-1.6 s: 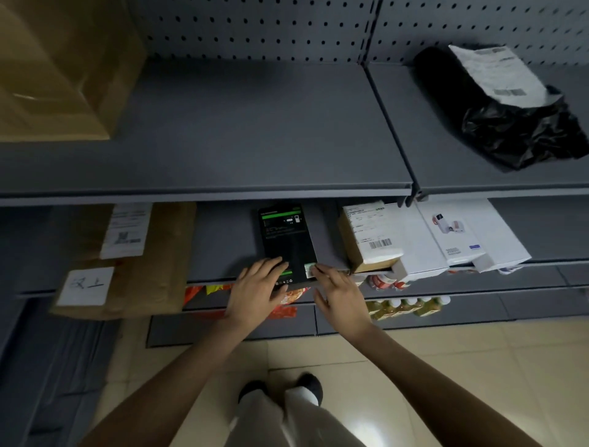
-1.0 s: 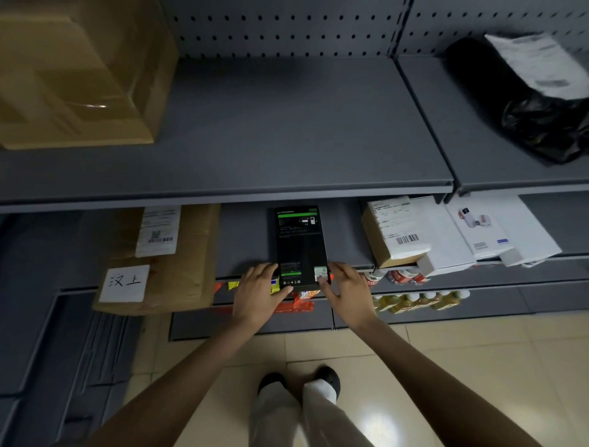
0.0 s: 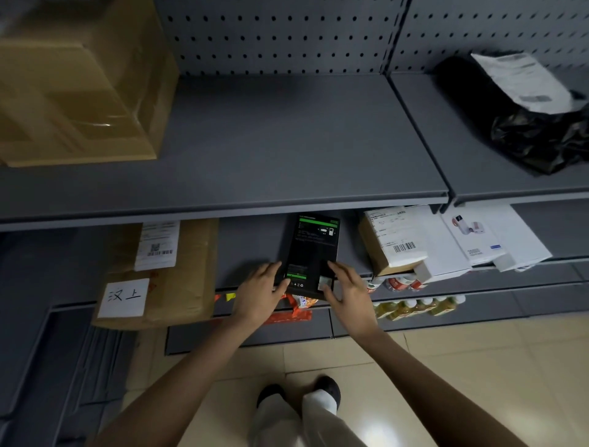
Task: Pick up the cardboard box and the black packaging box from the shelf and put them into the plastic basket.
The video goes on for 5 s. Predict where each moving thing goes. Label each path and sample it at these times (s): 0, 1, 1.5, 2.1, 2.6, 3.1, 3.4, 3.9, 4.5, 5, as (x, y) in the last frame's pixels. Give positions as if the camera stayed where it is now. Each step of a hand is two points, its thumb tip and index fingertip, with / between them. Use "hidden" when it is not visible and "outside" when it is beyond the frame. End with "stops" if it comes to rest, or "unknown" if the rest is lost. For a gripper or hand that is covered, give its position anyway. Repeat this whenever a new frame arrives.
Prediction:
black packaging box with shipping label: (312, 254) (313, 250) (294, 257) (282, 260) (287, 272) (289, 277) (289, 280) (311, 293) (422, 307) outside
left hand: (289, 275)/(279, 255) (306, 264)/(302, 242) (282, 269)/(278, 253) (258, 286)/(251, 280) (262, 304)/(262, 298) (258, 315)/(260, 309) (252, 326)/(251, 315) (265, 323)/(265, 314) (366, 317)/(371, 309) outside
right hand: (324, 286)/(330, 264) (316, 290)/(332, 259) (348, 285)/(348, 267) (314, 282)/(318, 268) (308, 300)/(312, 285) (305, 304)/(308, 303) (304, 309)/(307, 305) (323, 330)/(325, 323) (442, 354)/(436, 339) outside

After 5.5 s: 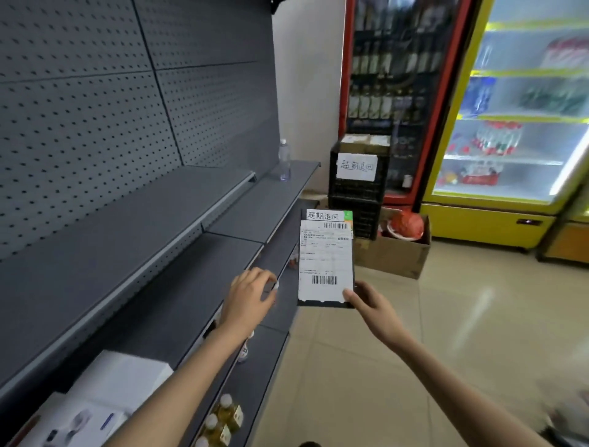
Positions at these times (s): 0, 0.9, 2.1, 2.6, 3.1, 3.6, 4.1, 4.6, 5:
black packaging box with shipping label: (326, 258) (359, 166) (369, 124) (367, 144) (371, 160) stops
left hand: (274, 290)/(273, 286) (331, 191)/(332, 185) (357, 135)/(358, 133) (357, 149)/(358, 152) (364, 157)/(362, 160) (361, 153)/(360, 156) (354, 145)/(353, 144) (349, 141)/(349, 139) (337, 147)/(335, 143)
right hand: (345, 293)/(344, 286) (367, 185)/(369, 184) (372, 135)/(377, 132) (371, 149)/(375, 150) (379, 162)/(384, 160) (371, 157)/(373, 155) (365, 146)/(366, 146) (361, 141)/(360, 138) (344, 143)/(343, 141)

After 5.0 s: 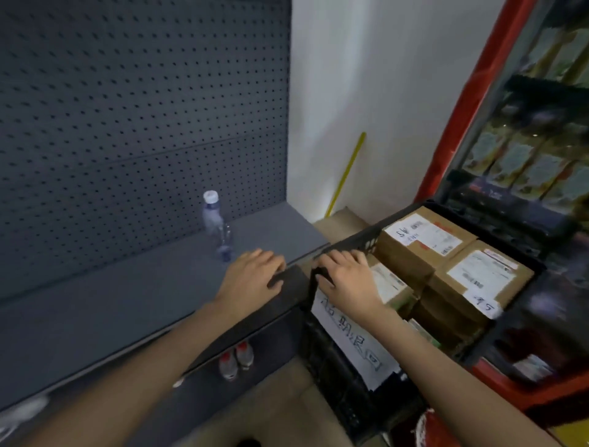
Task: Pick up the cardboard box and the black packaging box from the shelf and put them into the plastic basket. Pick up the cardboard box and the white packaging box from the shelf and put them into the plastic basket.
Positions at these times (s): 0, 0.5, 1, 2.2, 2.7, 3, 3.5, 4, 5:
left hand: (277, 286)/(276, 275) (66, 362)/(49, 348) outside unknown
right hand: (319, 277)/(321, 269) (134, 321)/(121, 313) outside unknown

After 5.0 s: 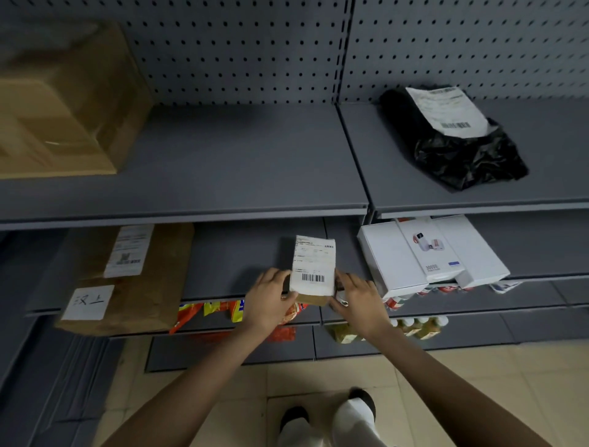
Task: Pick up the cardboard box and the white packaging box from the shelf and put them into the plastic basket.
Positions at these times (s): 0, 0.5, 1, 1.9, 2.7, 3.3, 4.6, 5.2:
small cardboard box with white label: (313, 269) (261, 266) stops
plain white box with shipping label: (391, 258) (391, 258) (391, 258) (374, 261) (388, 261) (368, 262) (352, 274) (353, 279)
left hand: (297, 288)/(289, 265) (244, 286)/(237, 265) (350, 273)/(351, 255) (380, 284)/(370, 268) (381, 284)/(370, 274) (361, 274)/(358, 263) (343, 299)/(332, 293) (330, 305)/(329, 303)
right hand: (330, 301)/(338, 272) (280, 285)/(282, 255) (376, 288)/(380, 266) (406, 296)/(403, 273) (413, 290)/(419, 265) (415, 289)/(415, 270) (379, 299)/(376, 291) (372, 289)/(370, 298)

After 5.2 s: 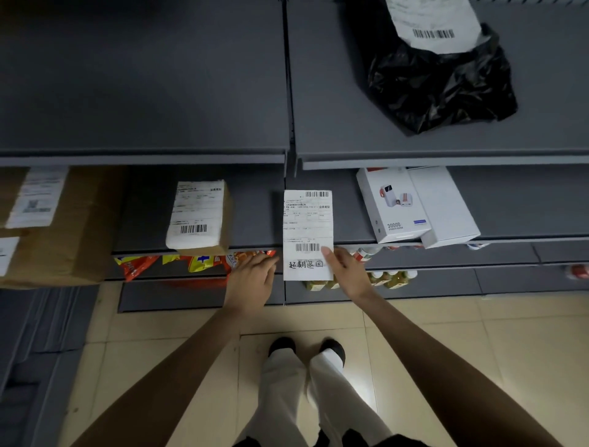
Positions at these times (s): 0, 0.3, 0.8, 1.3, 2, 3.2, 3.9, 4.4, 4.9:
plain white box with shipping label: (307, 235) (318, 235) (445, 247) outside outside outside outside outside outside
left hand: (273, 264)/(276, 261) (276, 267)/(273, 261) (368, 255)/(368, 245) (557, 301)/(566, 294) outside outside outside outside outside
right hand: (322, 248)/(324, 255) (336, 250)/(338, 254) (456, 268)/(439, 278) outside outside outside outside outside outside

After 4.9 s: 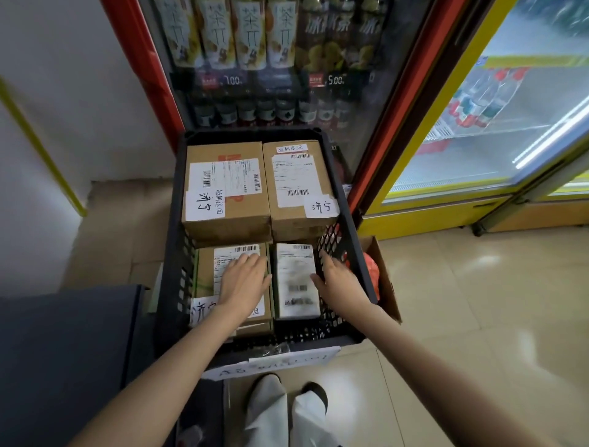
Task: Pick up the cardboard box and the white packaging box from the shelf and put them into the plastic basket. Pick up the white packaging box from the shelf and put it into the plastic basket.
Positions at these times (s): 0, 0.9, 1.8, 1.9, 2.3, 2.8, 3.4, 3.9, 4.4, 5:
plain white box with shipping label: (297, 280) (314, 300) (314, 300) (314, 300) hidden hidden hidden hidden hidden hidden
left hand: (273, 270)/(268, 253) (242, 277)/(236, 271) outside outside unknown
right hand: (313, 274)/(320, 250) (276, 244)/(276, 236) outside outside unknown

